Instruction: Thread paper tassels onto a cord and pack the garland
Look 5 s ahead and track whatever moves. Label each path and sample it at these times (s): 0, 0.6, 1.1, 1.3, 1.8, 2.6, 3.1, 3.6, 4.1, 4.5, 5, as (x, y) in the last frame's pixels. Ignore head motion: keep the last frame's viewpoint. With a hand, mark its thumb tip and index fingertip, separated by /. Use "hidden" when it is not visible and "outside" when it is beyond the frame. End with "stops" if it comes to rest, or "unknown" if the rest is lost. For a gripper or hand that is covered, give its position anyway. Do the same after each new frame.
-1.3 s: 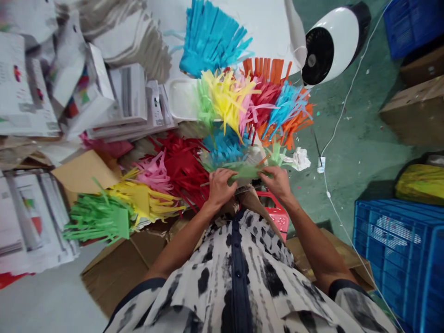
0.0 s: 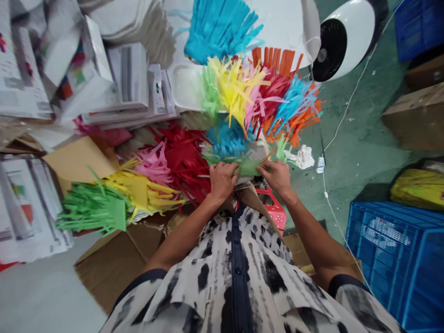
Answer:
light green paper tassel: (248, 167) (247, 166) (247, 166) (251, 166) (248, 166) (251, 166) (258, 168) (251, 172) (250, 172) (255, 173) (251, 173)
left hand: (239, 171)/(239, 169) (236, 171)/(237, 160) (236, 171)/(238, 162) (243, 177)/(253, 172) (227, 177)/(235, 175) (241, 184)/(246, 172) (253, 177)/(256, 172) (241, 179)/(241, 177) (240, 173)/(237, 174) (246, 179)/(253, 175) (238, 183)/(246, 179)
right hand: (258, 165)/(261, 169) (255, 162)/(262, 167) (256, 158)/(262, 162) (260, 159)/(264, 158) (267, 179)/(260, 170) (264, 173)/(260, 170) (265, 175)/(261, 174) (263, 176)/(261, 175) (261, 171)/(263, 175) (260, 172)/(260, 166) (265, 186)/(258, 177)

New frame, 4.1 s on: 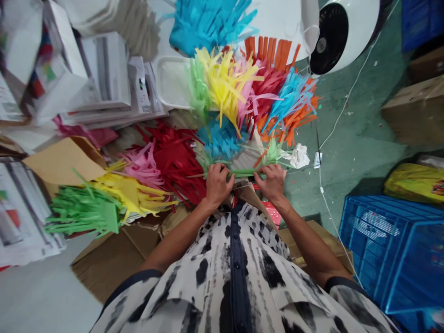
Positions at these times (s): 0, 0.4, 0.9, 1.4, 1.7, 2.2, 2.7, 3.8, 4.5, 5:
left hand: (233, 173)/(230, 175) (240, 180)/(247, 175) (231, 183)/(239, 179) (233, 183)/(238, 179) (246, 177)/(245, 177) (247, 176)/(245, 174) (235, 174)/(234, 173) (242, 184)/(250, 171) (245, 176)/(245, 174) (243, 171)/(242, 168)
right hand: (255, 171)/(257, 175) (254, 172)/(254, 166) (259, 186)/(252, 177) (254, 178)/(248, 172) (254, 177)/(248, 172) (252, 174)/(249, 171) (256, 171)/(258, 172) (258, 182)/(250, 171) (257, 169)/(253, 169) (254, 167)/(251, 166)

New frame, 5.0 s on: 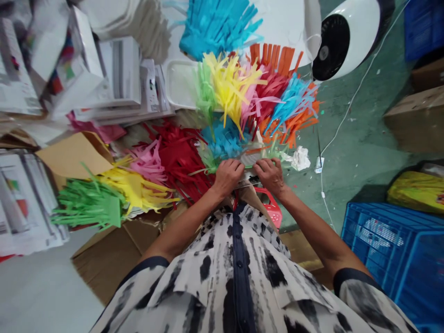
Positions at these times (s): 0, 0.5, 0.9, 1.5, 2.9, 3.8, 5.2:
light green paper tassel: (248, 166) (245, 168) (243, 169) (246, 169) (239, 175) (200, 177) (192, 152)
left hand: (244, 171)/(243, 168) (238, 172)/(235, 173) (233, 170)/(229, 170) (235, 177)/(243, 171) (239, 181)/(236, 179) (128, 151)/(146, 155) (197, 152)/(197, 158)
right hand: (256, 168)/(252, 167) (253, 168)/(254, 168) (253, 166)/(255, 168) (254, 176)/(245, 169) (250, 172)/(238, 169) (231, 186)/(229, 189) (181, 88)/(183, 94)

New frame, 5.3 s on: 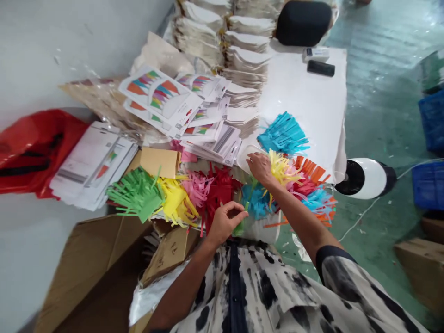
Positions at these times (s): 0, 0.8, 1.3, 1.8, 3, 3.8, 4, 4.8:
light green paper tassel: (241, 217) (244, 203) (249, 222) (251, 224) (254, 213) (289, 157) (266, 171) (263, 170)
left hand: (249, 213)/(244, 213) (242, 207)/(242, 207) (248, 230)/(250, 229) (249, 235)/(252, 233) (253, 221)/(255, 215) (227, 234)/(228, 232) (224, 233)/(226, 233) (247, 173)/(252, 165)
right hand: (248, 159)/(247, 158) (248, 206)/(244, 205) (252, 232)/(247, 226) (253, 238)/(249, 233) (255, 218)/(256, 218) (270, 203)/(267, 202) (257, 212)/(253, 207) (256, 237)/(249, 231)

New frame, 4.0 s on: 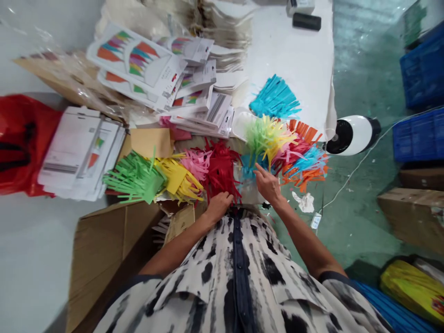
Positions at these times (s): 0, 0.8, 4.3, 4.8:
white cord: hidden hidden (319, 255) (361, 251)
left hand: (229, 202)/(231, 202) (245, 136)/(248, 128) (220, 228)/(206, 252) unknown
right hand: (259, 176)/(253, 173) (261, 198)/(253, 194) unknown

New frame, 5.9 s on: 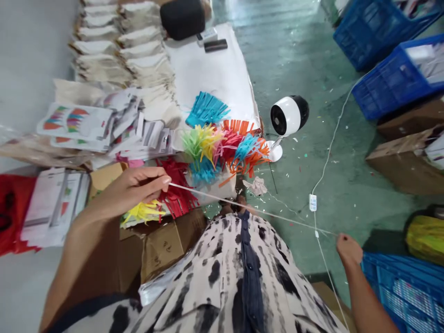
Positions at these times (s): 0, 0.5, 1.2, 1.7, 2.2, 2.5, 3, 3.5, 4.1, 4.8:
white cord: (251, 209) (230, 187) (256, 174) (246, 165) (249, 166) (248, 166) (249, 154) (243, 157) (238, 163) (242, 158)
left hand: (178, 167)/(174, 182) (230, 190)/(229, 196) (248, 171)/(246, 171) (242, 165)/(242, 167) (245, 166)/(249, 167) (241, 164)/(247, 164) (248, 150)/(250, 150) (242, 150)/(243, 152) (238, 157)/(238, 158) (241, 158)/(239, 158)
right hand: (342, 226)/(346, 240) (228, 186)/(221, 191) (261, 173)/(259, 176) (248, 166)/(245, 168) (255, 166)/(251, 164) (254, 165)/(253, 166) (250, 159)/(249, 161) (244, 160)/(244, 164) (238, 165)/(238, 167) (242, 162)/(246, 159)

